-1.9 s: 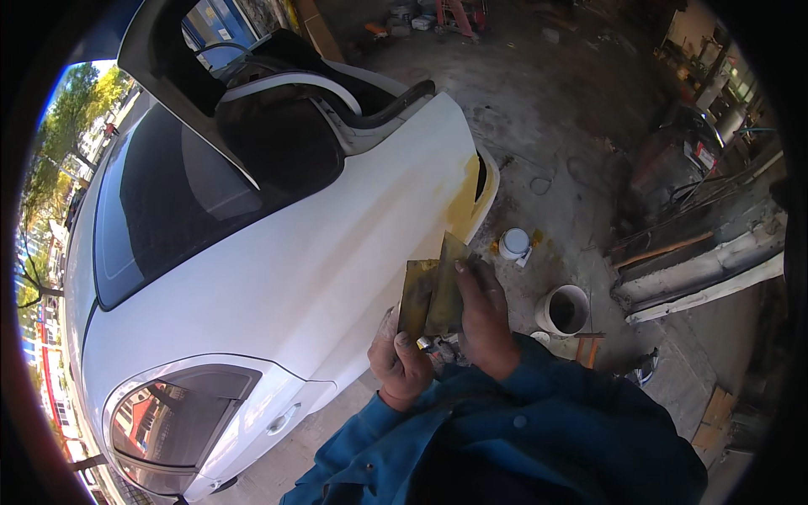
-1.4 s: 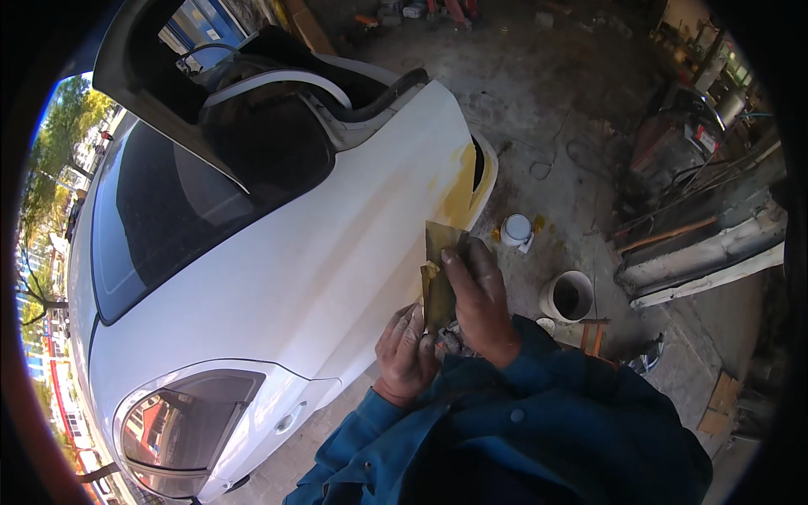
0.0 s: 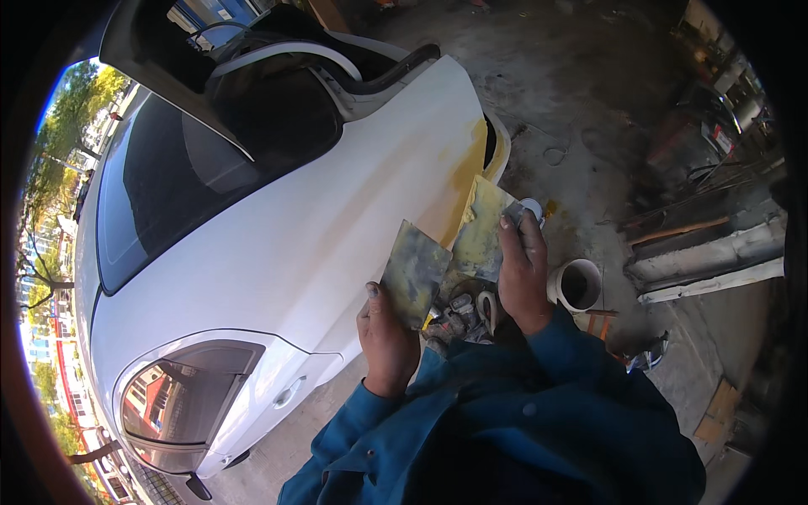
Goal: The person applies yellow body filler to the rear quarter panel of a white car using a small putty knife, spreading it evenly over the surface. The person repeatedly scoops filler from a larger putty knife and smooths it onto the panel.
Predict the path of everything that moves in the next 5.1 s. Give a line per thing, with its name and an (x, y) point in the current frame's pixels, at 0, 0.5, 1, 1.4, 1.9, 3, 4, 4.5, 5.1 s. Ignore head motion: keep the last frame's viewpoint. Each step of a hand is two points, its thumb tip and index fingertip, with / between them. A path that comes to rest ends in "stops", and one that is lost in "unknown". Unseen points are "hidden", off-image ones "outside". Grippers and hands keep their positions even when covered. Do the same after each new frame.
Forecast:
large grey metal putty scraper: (415, 273) (442, 274) (506, 282) (428, 173) (362, 70) (380, 72) (371, 78) (362, 83) (363, 97)
small yellow-coated putty scraper: (486, 229) (487, 284) (566, 289) (571, 281) (506, 191) (525, 117) (523, 143) (514, 132) (517, 130)
left hand: (368, 284)/(405, 272) (399, 274)/(428, 265) (489, 285)/(489, 279) (411, 173)/(412, 174) (361, 65)/(354, 69) (380, 69)/(365, 78) (373, 74)/(354, 89) (364, 76)/(342, 94) (356, 77)/(339, 94)
right hand: (503, 225)/(495, 221) (493, 296)/(486, 275) (566, 281)/(567, 277) (573, 275)/(575, 281) (514, 196)/(511, 195) (531, 110)/(524, 115) (520, 134)/(518, 134) (508, 125)/(507, 125) (530, 131)/(518, 136)

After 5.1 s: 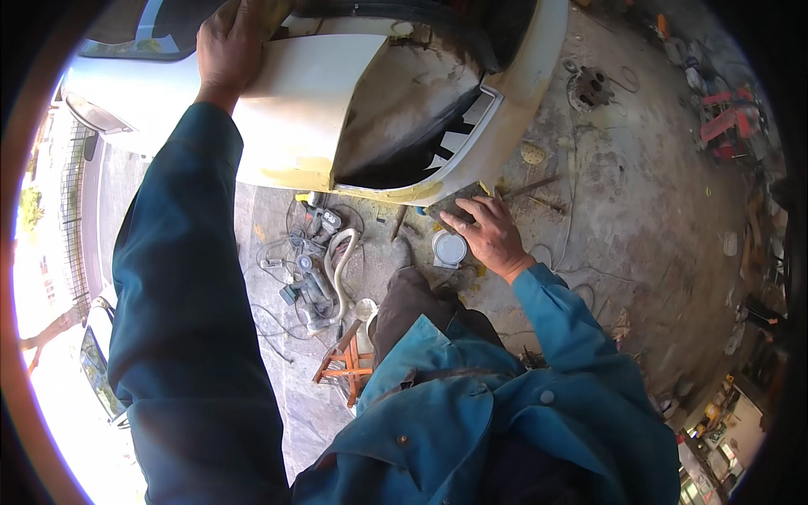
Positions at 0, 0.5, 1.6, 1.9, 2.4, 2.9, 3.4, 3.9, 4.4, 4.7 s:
small yellow-coated putty scraper: (458, 207) (449, 195) (461, 196) (462, 202) (448, 193) (448, 205) (446, 196) (434, 216) (437, 208) (443, 219)
left hand: outside outside/(253, 14) outside outside outside/(237, 11) outside/(235, 7) outside/(236, 10) outside/(236, 7) outside/(256, 2) outside
right hand: (468, 226)/(445, 213) (455, 217)/(431, 206) (467, 217)/(446, 206) (460, 224)/(440, 216) (449, 218)/(430, 208) (448, 228)/(430, 220) (446, 220)/(426, 209) (437, 237)/(415, 226) (430, 231)/(416, 217) (443, 236)/(436, 219)

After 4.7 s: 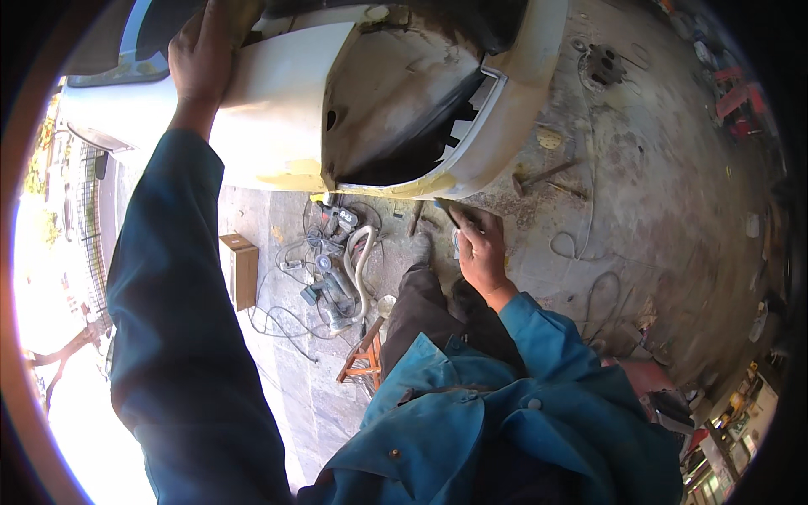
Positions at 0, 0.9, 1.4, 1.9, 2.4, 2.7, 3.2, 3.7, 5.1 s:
large grey metal putty scraper: (242, 18) outside stops
small yellow-coated putty scraper: (460, 212) (426, 206) (449, 213) (432, 202) (440, 208) (431, 205) (427, 206) (431, 214) (464, 186)
left hand: outside/(224, 6) outside/(251, 1) outside/(255, 3) outside/(257, 4) outside stops
right hand: (460, 229)/(452, 212) (425, 195)/(441, 179) (454, 216)/(455, 210) (435, 199)/(447, 184) (438, 208)/(455, 192) (438, 211)/(447, 198) (432, 206)/(438, 193) (445, 217)/(441, 211) (486, 199)/(478, 193)

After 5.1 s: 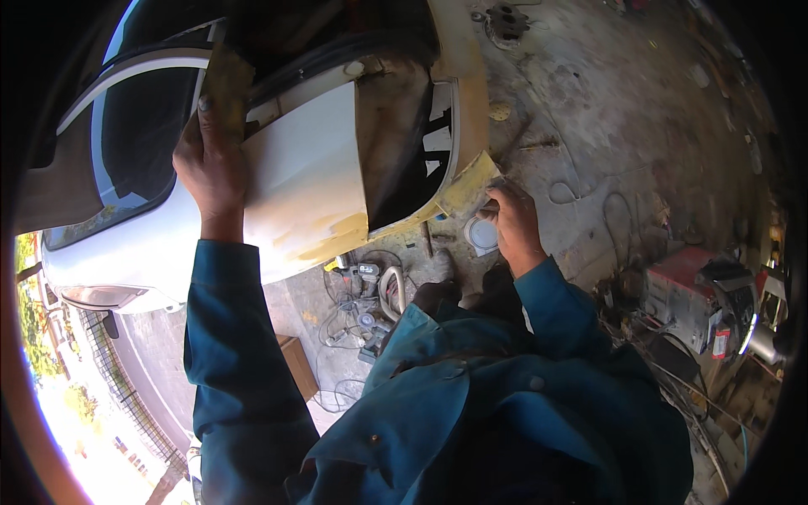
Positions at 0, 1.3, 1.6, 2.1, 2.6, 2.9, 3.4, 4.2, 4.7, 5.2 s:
large grey metal putty scraper: (226, 93) (461, 329) (490, 333) (454, 330) (346, 396) (341, 413) (393, 431) (401, 426) stops
small yellow-coated putty scraper: (470, 186) (494, 305) (537, 323) (531, 273) (399, 255) (390, 252) (381, 254) (380, 254) (380, 250) (396, 248)
left hand: (205, 98)/(216, 98) (443, 347)/(450, 325) (474, 350)/(480, 331) (448, 348)/(450, 338) (334, 399)/(338, 390) (333, 423)/(334, 413) (386, 441)/(388, 432) (392, 436)/(394, 427) (396, 432)/(397, 424) (398, 433)/(402, 423)
right hand: (492, 186)/(483, 186) (506, 307)/(492, 293) (542, 321)/(528, 314) (536, 265)/(533, 263) (399, 245)/(401, 241) (387, 242)/(392, 240) (379, 243)/(385, 243) (374, 243)/(375, 241) (374, 236)/(378, 236) (398, 234)/(394, 236)

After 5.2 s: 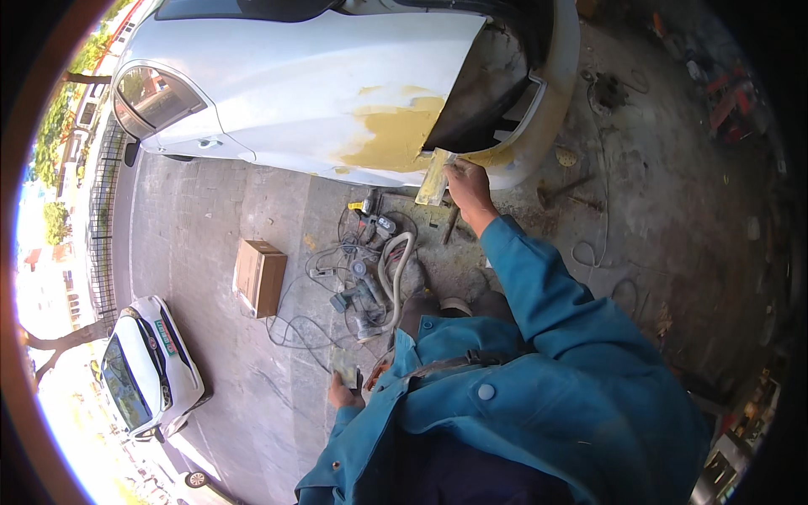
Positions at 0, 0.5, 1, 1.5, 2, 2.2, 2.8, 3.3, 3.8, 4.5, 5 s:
large grey metal putty scraper: (345, 367) (349, 374) (352, 371) (351, 374) (352, 382) (353, 383) (353, 387) (350, 388) (342, 385) (338, 388) (335, 356)
small yellow-coated putty scraper: (436, 178) (421, 171) (437, 152) (430, 184) (421, 183) (417, 184) (415, 182) (415, 180) (412, 183) (404, 189) (381, 251)
left hand: (331, 371)/(340, 365) (337, 377)/(343, 372) (339, 376)/(347, 370) (337, 378)/(349, 372) (341, 386)/(346, 381) (342, 388)/(347, 383) (341, 392)/(347, 387) (337, 393)/(344, 387) (330, 390)/(336, 384) (325, 392)/(331, 387) (324, 361)/(333, 354)
right hand: (444, 166)/(439, 168) (427, 158)/(422, 164) (448, 139)/(441, 139) (436, 172)/(435, 175) (424, 177)/(429, 177) (421, 178)/(426, 178) (417, 183)/(422, 186) (417, 185)/(423, 191) (413, 188)/(419, 193) (406, 194)/(409, 192) (389, 252)/(392, 246)

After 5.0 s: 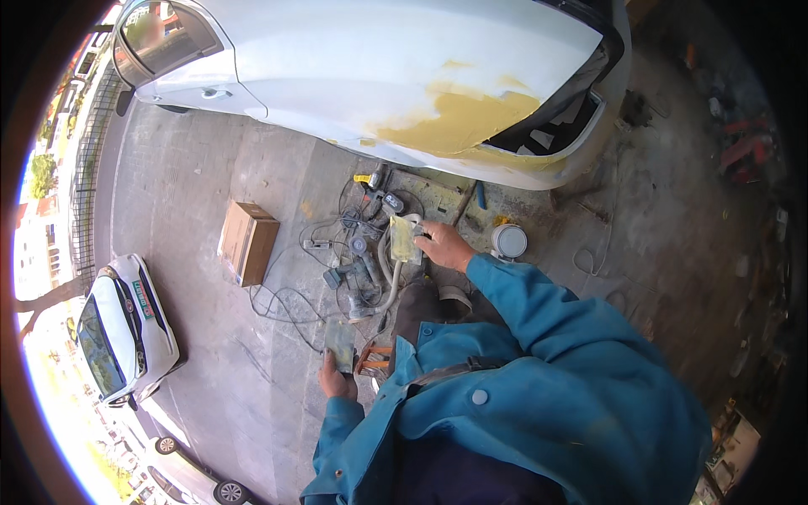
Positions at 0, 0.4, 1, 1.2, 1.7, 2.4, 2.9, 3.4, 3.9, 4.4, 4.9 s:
large grey metal putty scraper: (340, 346) (395, 291) (361, 340) (351, 354) (350, 350) (360, 343) (418, 292) (400, 278) (322, 246) (368, 219) (381, 212)
small yellow-coated putty scraper: (405, 239) (433, 286) (468, 170) (467, 166) (470, 163) (491, 165) (453, 273) (440, 249) (439, 244) (423, 225) (422, 200)
left hand: (328, 351)/(337, 343) (375, 299)/(387, 285) (346, 352)/(356, 339) (339, 364)/(346, 352) (338, 359)/(344, 347) (346, 351)/(358, 339) (394, 301)/(409, 287) (377, 283)/(392, 273) (309, 249)/(319, 241) (357, 222)/(364, 217) (367, 215)/(377, 209)
right hand: (415, 242)/(417, 234) (441, 292)/(435, 280) (466, 183)/(471, 184) (465, 178)/(469, 180) (475, 173)/(479, 175) (496, 179)/(500, 180) (468, 286)/(465, 279) (451, 257)/(457, 261) (443, 238)/(443, 240) (424, 213)/(420, 213) (420, 188)/(405, 194)

